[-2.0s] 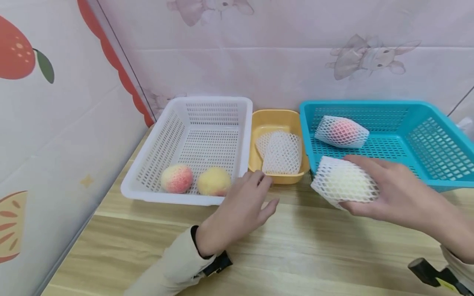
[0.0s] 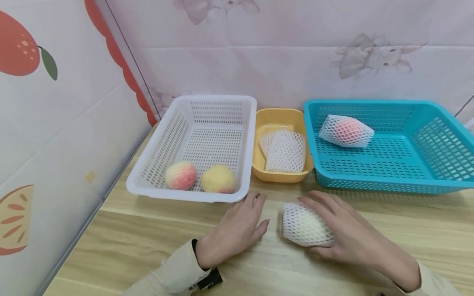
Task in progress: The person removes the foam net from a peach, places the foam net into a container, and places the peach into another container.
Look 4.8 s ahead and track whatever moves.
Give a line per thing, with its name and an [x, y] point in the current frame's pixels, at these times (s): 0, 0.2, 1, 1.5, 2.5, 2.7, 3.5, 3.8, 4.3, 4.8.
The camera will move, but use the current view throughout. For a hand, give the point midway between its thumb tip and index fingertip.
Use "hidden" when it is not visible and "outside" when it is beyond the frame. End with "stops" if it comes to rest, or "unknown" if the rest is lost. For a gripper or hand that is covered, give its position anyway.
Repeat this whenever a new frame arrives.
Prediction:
pale yellow peach: [310, 226] [310, 226] [310, 227] [317, 216] [283, 162] [280, 160] [280, 154] [276, 150] [272, 149] [271, 148]
white foam net: [307, 225] [308, 225] [308, 226] [315, 215] [285, 162] [282, 159] [288, 154] [287, 150] stops
left hand: [263, 208] [263, 208] [263, 212] [267, 212] [260, 165] [255, 162] [268, 156] [264, 152] stops
right hand: [300, 223] [304, 223] [304, 223] [313, 213] [282, 162] [282, 160] [296, 148] [299, 150] [307, 148] [309, 148]

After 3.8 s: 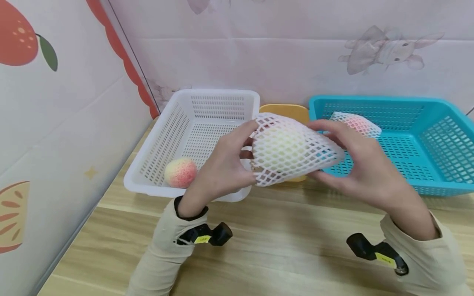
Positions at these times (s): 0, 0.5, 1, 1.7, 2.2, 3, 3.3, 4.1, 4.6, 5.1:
pale yellow peach: [281, 150] [278, 148] [276, 147] [274, 146] [272, 145] [266, 139] [265, 138] [261, 135] [261, 133] [257, 131]
white foam net: [293, 150] [290, 148] [290, 147] [291, 146] [291, 145] [293, 141] [295, 140] [305, 136] [319, 136] [321, 133]
left hand: [269, 152] [268, 151] [267, 149] [263, 148] [262, 145] [259, 139] [257, 139] [259, 137] [258, 136] [254, 134]
right hand: [306, 150] [316, 148] [317, 148] [323, 146] [323, 145] [322, 144] [324, 142] [333, 138] [340, 129] [343, 124]

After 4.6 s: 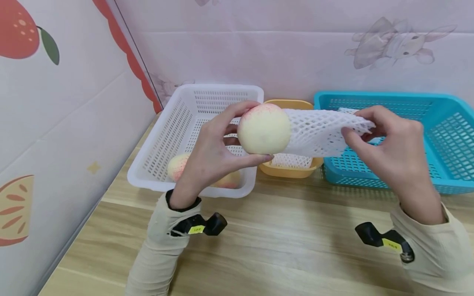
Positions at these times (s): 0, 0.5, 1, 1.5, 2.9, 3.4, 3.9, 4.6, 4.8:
pale yellow peach: [264, 129] [260, 127] [250, 122] [246, 119] [243, 118] [239, 117] [231, 113] [227, 113] [227, 113]
white foam net: [323, 132] [325, 129] [307, 132] [287, 131] [290, 135] [290, 131] [291, 137] stops
left hand: [261, 132] [257, 130] [246, 124] [243, 121] [240, 121] [235, 119] [226, 115] stops
right hand: [345, 126] [349, 120] [310, 140] [278, 147] [273, 164] [267, 147] [252, 149] stops

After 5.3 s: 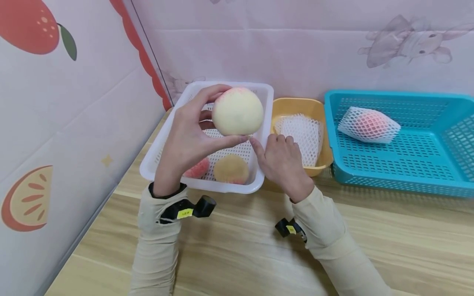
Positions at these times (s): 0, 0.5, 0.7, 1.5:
pale yellow peach: [238, 113] [196, 109] [182, 113] [191, 119]
left hand: [233, 114] [194, 109] [181, 112] [191, 120]

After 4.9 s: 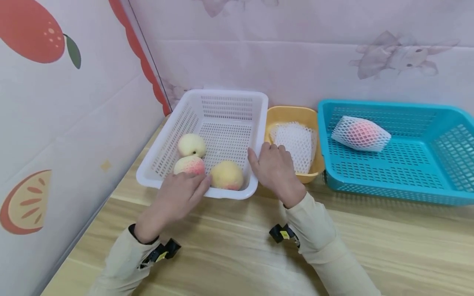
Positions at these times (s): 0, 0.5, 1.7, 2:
left hand: [202, 186] [226, 170] [319, 152] unknown
right hand: [254, 154] [266, 149] [345, 135] unknown

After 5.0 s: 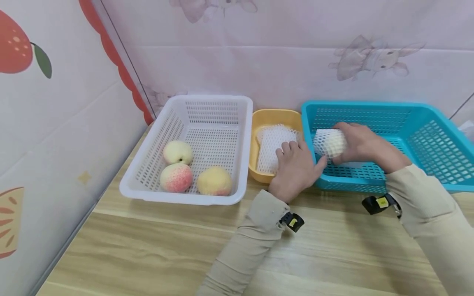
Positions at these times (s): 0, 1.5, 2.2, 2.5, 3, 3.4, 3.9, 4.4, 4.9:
pink peach in foam net: [333, 143] [335, 144] [325, 152] [326, 155] [322, 169] [313, 187] [306, 201] [295, 215] [288, 224]
left hand: [309, 152] [304, 156] [300, 187] [297, 190] [289, 190] [287, 197] [284, 205] [275, 216] [265, 219]
right hand: [328, 144] [331, 145] [322, 152] [321, 156] [316, 169] [308, 186] [301, 203] [290, 215] [286, 224]

